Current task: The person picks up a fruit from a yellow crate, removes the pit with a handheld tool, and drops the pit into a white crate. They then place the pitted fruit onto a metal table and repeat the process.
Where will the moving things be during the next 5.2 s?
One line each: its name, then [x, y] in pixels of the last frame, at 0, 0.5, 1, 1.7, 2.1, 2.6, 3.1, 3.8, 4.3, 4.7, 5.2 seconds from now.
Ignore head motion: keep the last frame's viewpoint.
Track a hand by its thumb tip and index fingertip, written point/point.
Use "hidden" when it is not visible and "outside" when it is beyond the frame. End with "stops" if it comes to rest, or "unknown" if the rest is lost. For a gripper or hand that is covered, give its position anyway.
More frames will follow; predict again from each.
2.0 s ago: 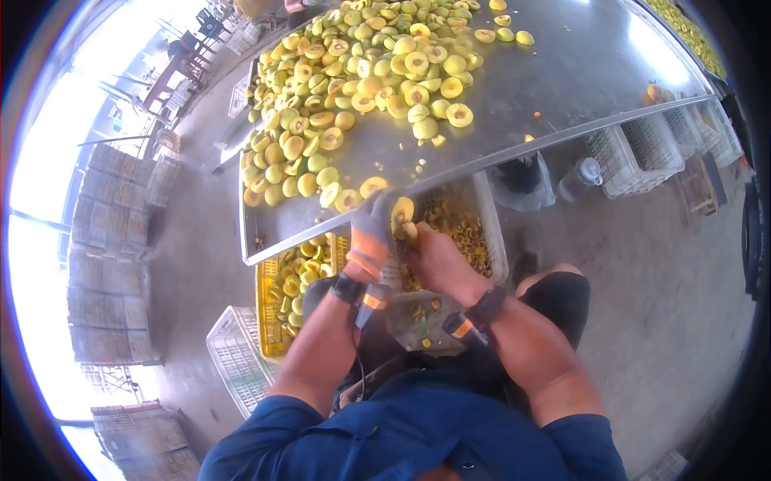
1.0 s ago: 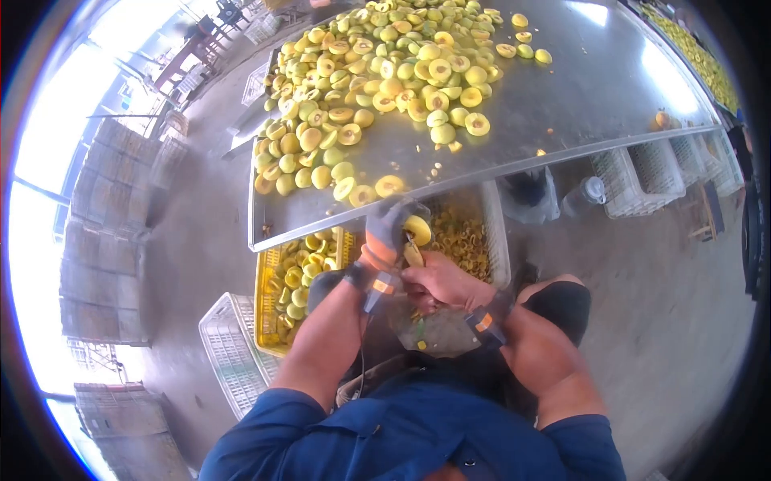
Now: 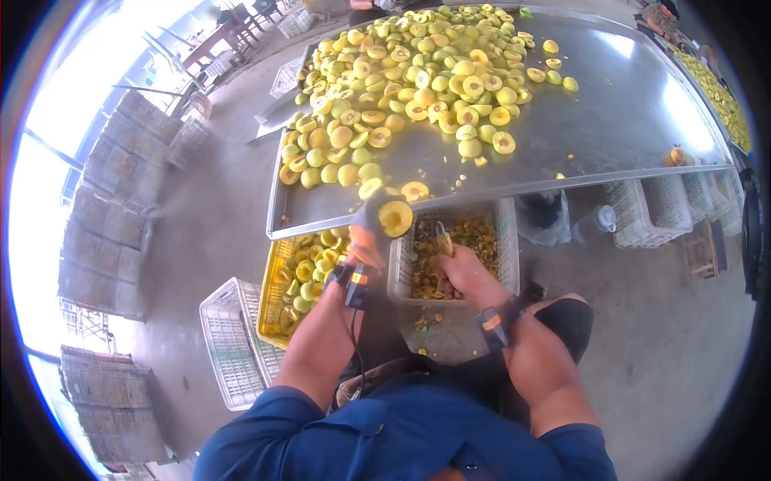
wooden-handled pitting tool: [445, 243] [440, 247] [439, 236] [451, 227] [448, 225] [440, 235] [443, 246] [448, 244] [435, 245] [431, 238] [441, 230]
yellow peach half: [414, 191] [414, 191] [419, 188] [433, 207] [431, 207] [425, 221] [435, 230] [388, 221] hidden hidden hidden
yellow peach half: [390, 197] [390, 197] [390, 197] [390, 197] [390, 197] [390, 197] [390, 197] [390, 197] [390, 197] [403, 200] [422, 206]
left hand: [396, 216]/[394, 196] [324, 211]/[314, 204] [420, 194]/[414, 181] [435, 209]/[427, 193] [435, 214]/[427, 203] [420, 218]/[419, 201] [431, 209]/[434, 211] [387, 214]/[388, 200] [373, 194]/[370, 175] [391, 197]/[391, 187] [422, 209]/[418, 194]
right hand: [434, 260]/[433, 266] [434, 261]/[436, 260] [435, 248]/[437, 245] [450, 243]/[458, 238] [447, 242]/[451, 237] [436, 250]/[433, 244] [434, 259]/[431, 266] [441, 259]/[440, 265] [430, 259]/[433, 256] [427, 250]/[428, 248] [436, 244]/[443, 239]

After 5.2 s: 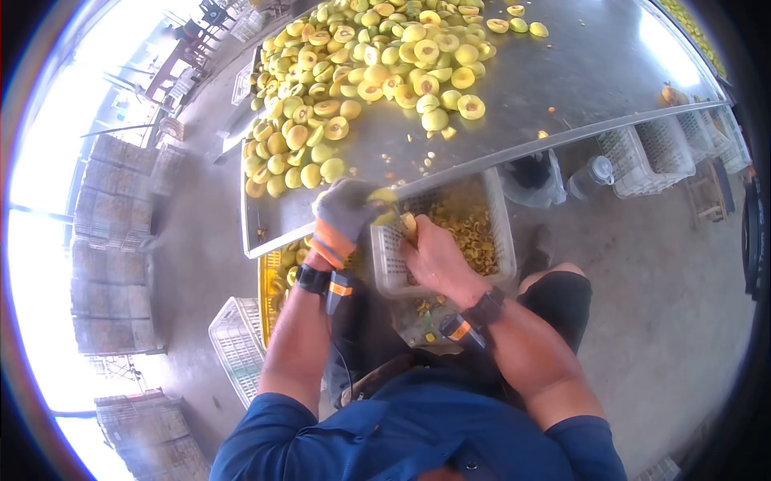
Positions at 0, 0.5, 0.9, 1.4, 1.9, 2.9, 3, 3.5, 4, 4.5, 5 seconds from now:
wooden-handled pitting tool: [408, 225] [414, 229] [406, 232] [411, 252] [423, 237] [410, 224] [415, 223] [413, 238] [403, 247] [415, 248] [403, 243]
yellow peach half: [383, 202] [395, 205] [395, 213] [413, 228] hidden hidden hidden hidden hidden hidden hidden
yellow peach half: [326, 200] [326, 200] [326, 200] [326, 200] [326, 200] [397, 203] [403, 203] [403, 218] [399, 226] [329, 238] hidden
left hand: [383, 206]/[376, 189] [396, 214]/[387, 199] [386, 206]/[381, 189] [406, 208]/[412, 199] [269, 239]/[272, 240] [395, 210]/[386, 193] [399, 211]/[390, 198] [395, 221]/[391, 207] [402, 219]/[404, 201] [335, 230]/[335, 209] [316, 140]/[308, 132]
right hand: [405, 242]/[414, 234] [406, 250]/[402, 251] [403, 250]/[403, 243] [401, 271]/[404, 281] [413, 250]/[422, 260] [410, 239]/[418, 233] [415, 241]/[423, 235] [407, 255]/[404, 242] [396, 271]/[405, 278] [411, 270]/[414, 277] [396, 261]/[401, 258]

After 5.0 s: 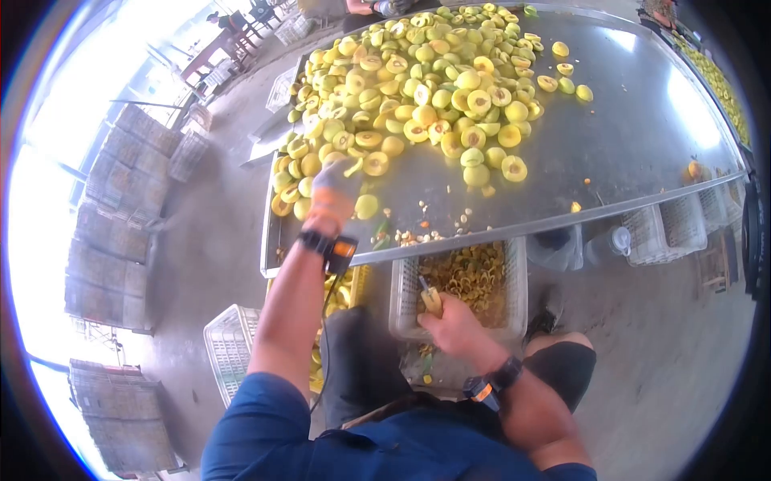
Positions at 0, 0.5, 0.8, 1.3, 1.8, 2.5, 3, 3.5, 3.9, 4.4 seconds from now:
wooden-handled pitting tool: [431, 299] [437, 285] [453, 268] [456, 289] [438, 311] [436, 305] [429, 296] [416, 293] stops
yellow peach half: [376, 164] [396, 189] [428, 236] [440, 264] [438, 280] hidden hidden hidden hidden hidden
left hand: [359, 177]/[351, 165] [403, 193]/[393, 179] [433, 241]/[430, 219] [433, 268]/[443, 242] [436, 278]/[445, 253] [298, 287]/[300, 282] [281, 175]/[270, 168] [342, 171]/[334, 165] [378, 140]/[373, 126] [404, 138]/[401, 128]
right hand: [423, 317]/[426, 312] [433, 297]/[437, 293] [451, 285]/[459, 278] [450, 306]/[451, 294] [429, 331]/[436, 340] [423, 323]/[430, 332] [417, 311]/[422, 315] [403, 307]/[411, 308] [410, 303]/[420, 304] [407, 298]/[418, 300]

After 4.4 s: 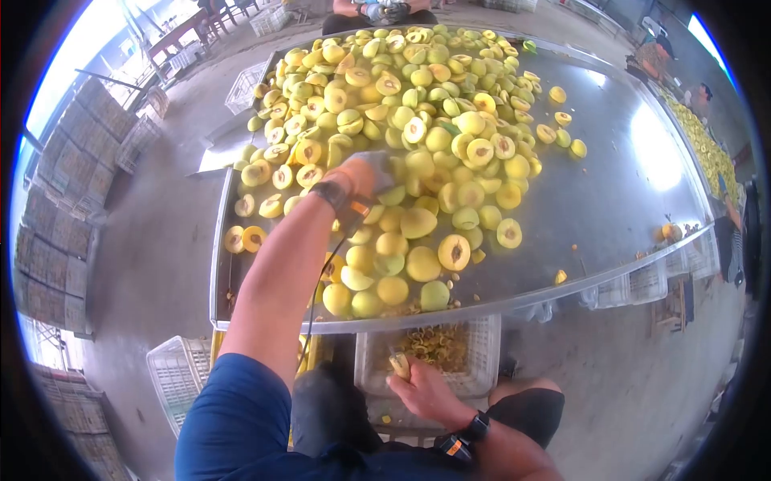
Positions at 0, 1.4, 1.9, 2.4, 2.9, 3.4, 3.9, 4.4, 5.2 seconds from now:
wooden-handled pitting tool: [400, 366] [436, 386] [420, 387] [421, 411] [438, 389] [447, 374] [485, 369] [466, 394] [451, 412]
yellow peach half: hidden [425, 363] [412, 362] [423, 382] hidden hidden hidden hidden hidden
large yellow peach half: [423, 263] [423, 263] [423, 263] [423, 263] [423, 263] [438, 238] [441, 300] [422, 326] [435, 349]
left hand: [390, 182]/[387, 167] [423, 370]/[422, 348] [405, 345]/[401, 338] [429, 367]/[430, 363] [288, 334]/[285, 330] [457, 262]/[473, 237] [469, 352]/[481, 310] [445, 355]/[451, 335] [465, 378]/[478, 363]
right hand: [391, 378]/[399, 375] [428, 408]/[417, 398] [413, 406]/[410, 400] [411, 432]/[415, 435] [424, 403]/[433, 413] [439, 391]/[434, 382] [478, 385]/[483, 376] [458, 415]/[448, 402] [436, 431]/[436, 437]

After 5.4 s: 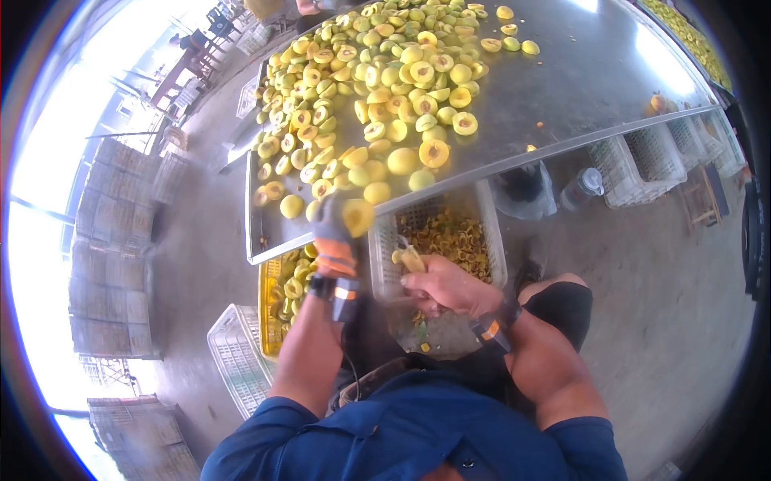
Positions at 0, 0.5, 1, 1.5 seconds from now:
wooden-handled pitting tool: [412, 260] [422, 232] [445, 208] [437, 219]
large peach half with pit: [434, 153] [434, 153] [432, 157] [421, 197]
left hand: [344, 203]/[346, 194] [361, 171]/[353, 161] [434, 159]/[425, 147] [424, 205]/[413, 189]
right hand: [405, 280]/[407, 287] [415, 249]/[415, 246] [436, 221]/[436, 217] [430, 234]/[433, 228]

